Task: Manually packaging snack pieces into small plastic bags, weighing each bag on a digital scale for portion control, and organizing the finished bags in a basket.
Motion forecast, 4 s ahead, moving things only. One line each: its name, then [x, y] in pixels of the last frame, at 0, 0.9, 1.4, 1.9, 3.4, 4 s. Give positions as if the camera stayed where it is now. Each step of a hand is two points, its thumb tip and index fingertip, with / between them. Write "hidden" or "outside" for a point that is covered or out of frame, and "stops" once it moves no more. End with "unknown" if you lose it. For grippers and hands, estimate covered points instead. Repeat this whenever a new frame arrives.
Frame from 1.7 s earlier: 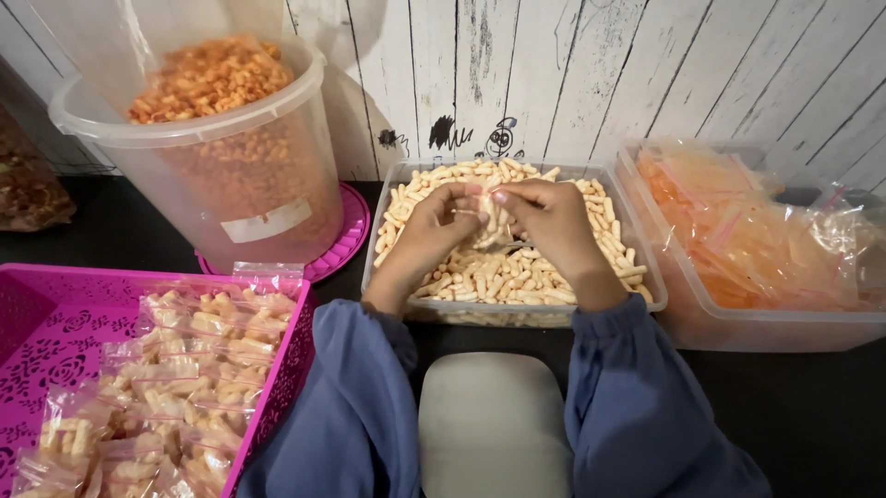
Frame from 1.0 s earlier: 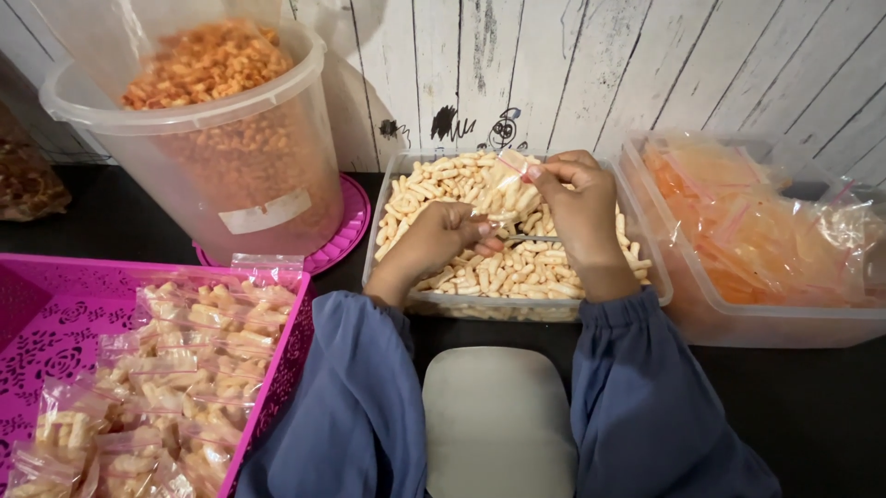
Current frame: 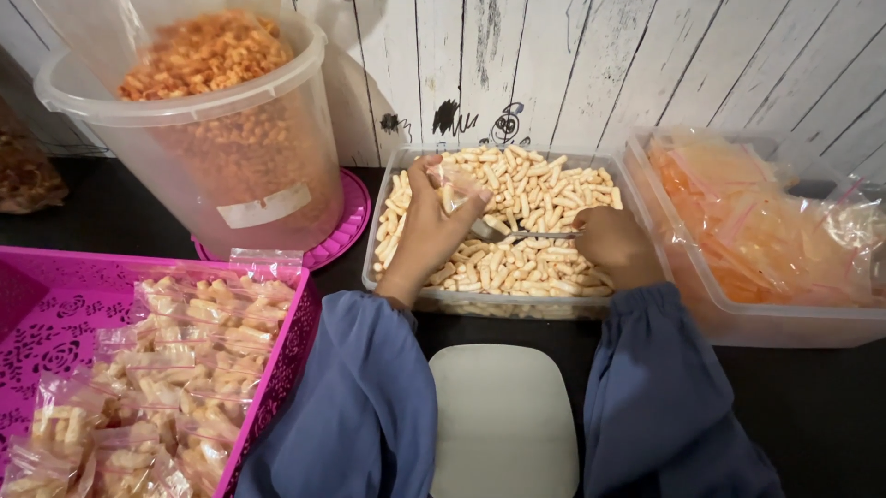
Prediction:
small zip bag of pale snack sticks: [458, 190] [443, 192] [450, 196] [469, 209] [467, 206] [461, 200]
metal spoon: [526, 234] [558, 199] [548, 194] [546, 164] [560, 175] [560, 152]
left hand: [498, 197]/[447, 159] [478, 193]/[432, 161] [475, 206]/[429, 166] [498, 227]/[456, 175] [493, 229]/[450, 174] [487, 209]/[452, 182]
right hand: [577, 240]/[575, 231] [604, 171]/[602, 170] [614, 181]/[612, 187] [615, 135]/[610, 137] [637, 152]/[635, 155] [637, 117]/[624, 118]

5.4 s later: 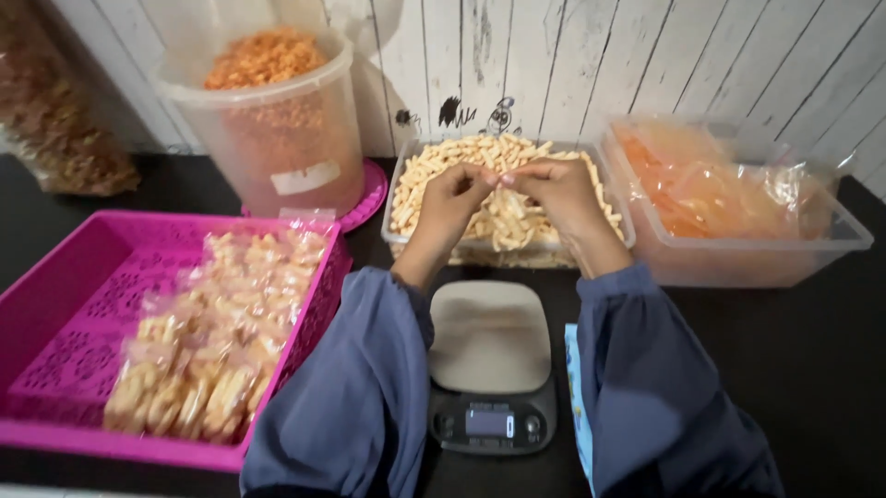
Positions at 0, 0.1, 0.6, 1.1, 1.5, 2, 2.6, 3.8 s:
small zip bag of pale snack sticks: [507, 214] [506, 226] [508, 289] [500, 305] [490, 316] [483, 317] [483, 317] [471, 290]
left hand: [497, 178]/[493, 178] [502, 190]/[497, 185] [505, 251]/[499, 245] [489, 272]/[489, 273] [475, 273]/[474, 272] [423, 284]/[412, 277] [394, 276]/[399, 278] [467, 260]/[464, 250]
right hand: [504, 177]/[506, 170] [505, 188]/[508, 184] [506, 246]/[508, 245] [493, 269]/[496, 262] [493, 278]/[493, 258] [544, 275]/[550, 268] [549, 286]/[553, 278] [479, 249]/[481, 248]

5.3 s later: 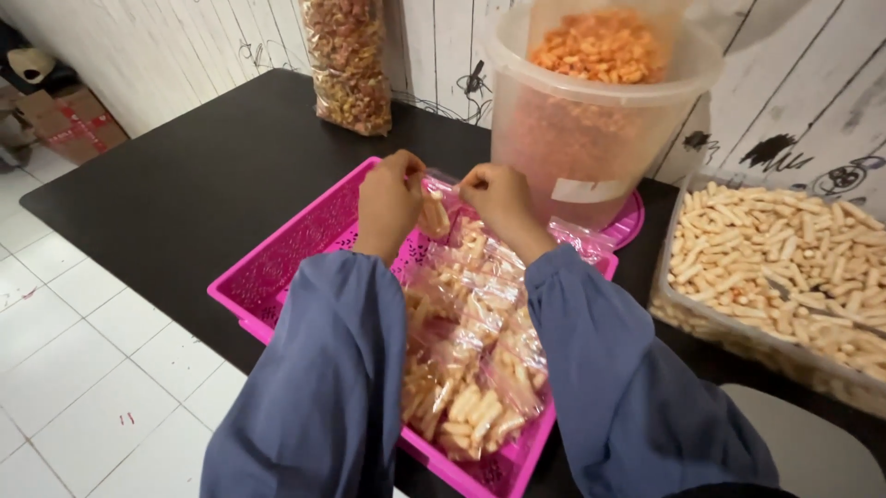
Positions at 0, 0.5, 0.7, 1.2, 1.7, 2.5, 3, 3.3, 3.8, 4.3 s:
small zip bag of pale snack sticks: [433, 206] [441, 218] [441, 217] [434, 226] stops
left hand: [415, 176]/[422, 170] [431, 206]/[417, 202] [433, 208]/[421, 207] [427, 200]/[417, 197] [550, 215]/[541, 212] outside outside outside outside outside
right hand: [462, 190]/[458, 189] [461, 202]/[468, 206] [464, 203]/[473, 205] [492, 199]/[494, 197] [619, 219]/[617, 215] outside outside outside outside outside

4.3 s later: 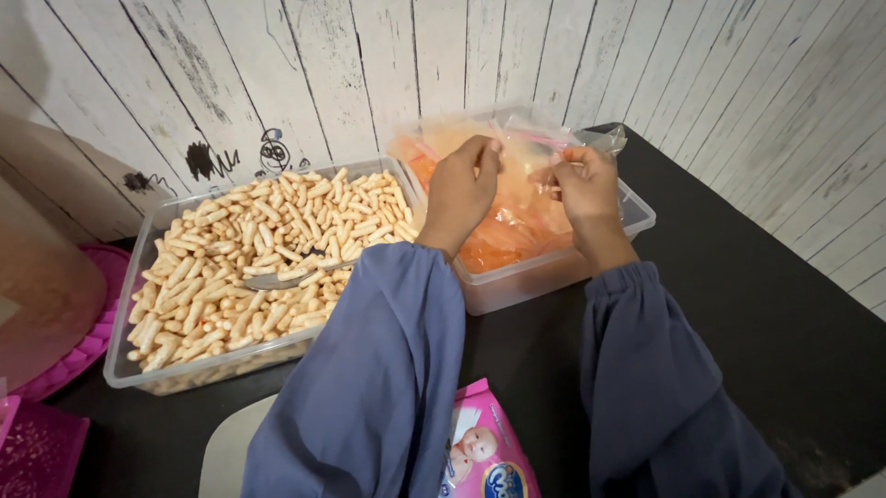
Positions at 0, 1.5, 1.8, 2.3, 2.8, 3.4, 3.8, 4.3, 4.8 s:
small clear zip bag with red strip: [527, 165] [532, 185] [533, 181] [536, 176] [378, 136] [208, 225] [199, 240] [224, 217] [233, 213]
left hand: [498, 146]/[504, 152] [497, 166]/[506, 159] [493, 163]/[494, 145] [508, 155]/[519, 149] [330, 143]/[343, 133] [150, 230]/[153, 218] [157, 245]/[160, 237] [206, 250]/[199, 246] [228, 252]/[223, 245]
right hand: [553, 156]/[557, 155] [564, 147]/[557, 154] [564, 148]/[557, 156] [561, 157]/[559, 167] [566, 170]/[565, 187] [331, 189]/[327, 173] [253, 219]/[259, 197] [229, 214]/[249, 210] [216, 227]/[228, 232]

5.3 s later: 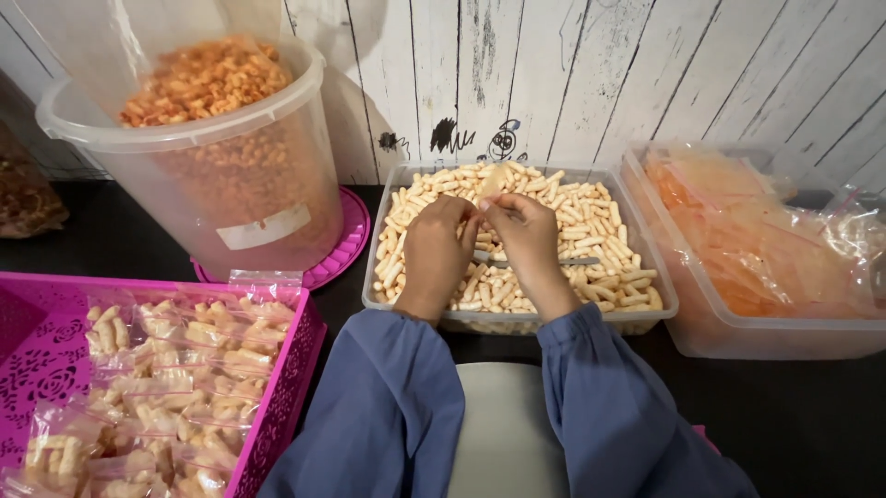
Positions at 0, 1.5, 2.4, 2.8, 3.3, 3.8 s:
metal spoon: [507, 263] [507, 263] [532, 236] [575, 210] [544, 224] [544, 184]
small clear zip bag with red strip: [491, 190] [498, 226] [460, 206] [457, 208] [451, 206] [469, 215]
left hand: [478, 219]/[473, 219] [508, 256]/[502, 191] [491, 216]/[445, 171] [491, 217]/[442, 175] [471, 224]/[438, 174] [490, 224]/[460, 187]
right hand: [483, 204]/[487, 201] [505, 214]/[490, 202] [564, 238]/[563, 240] [617, 172]/[612, 177] [596, 191]/[589, 206] [608, 153]/[594, 165]

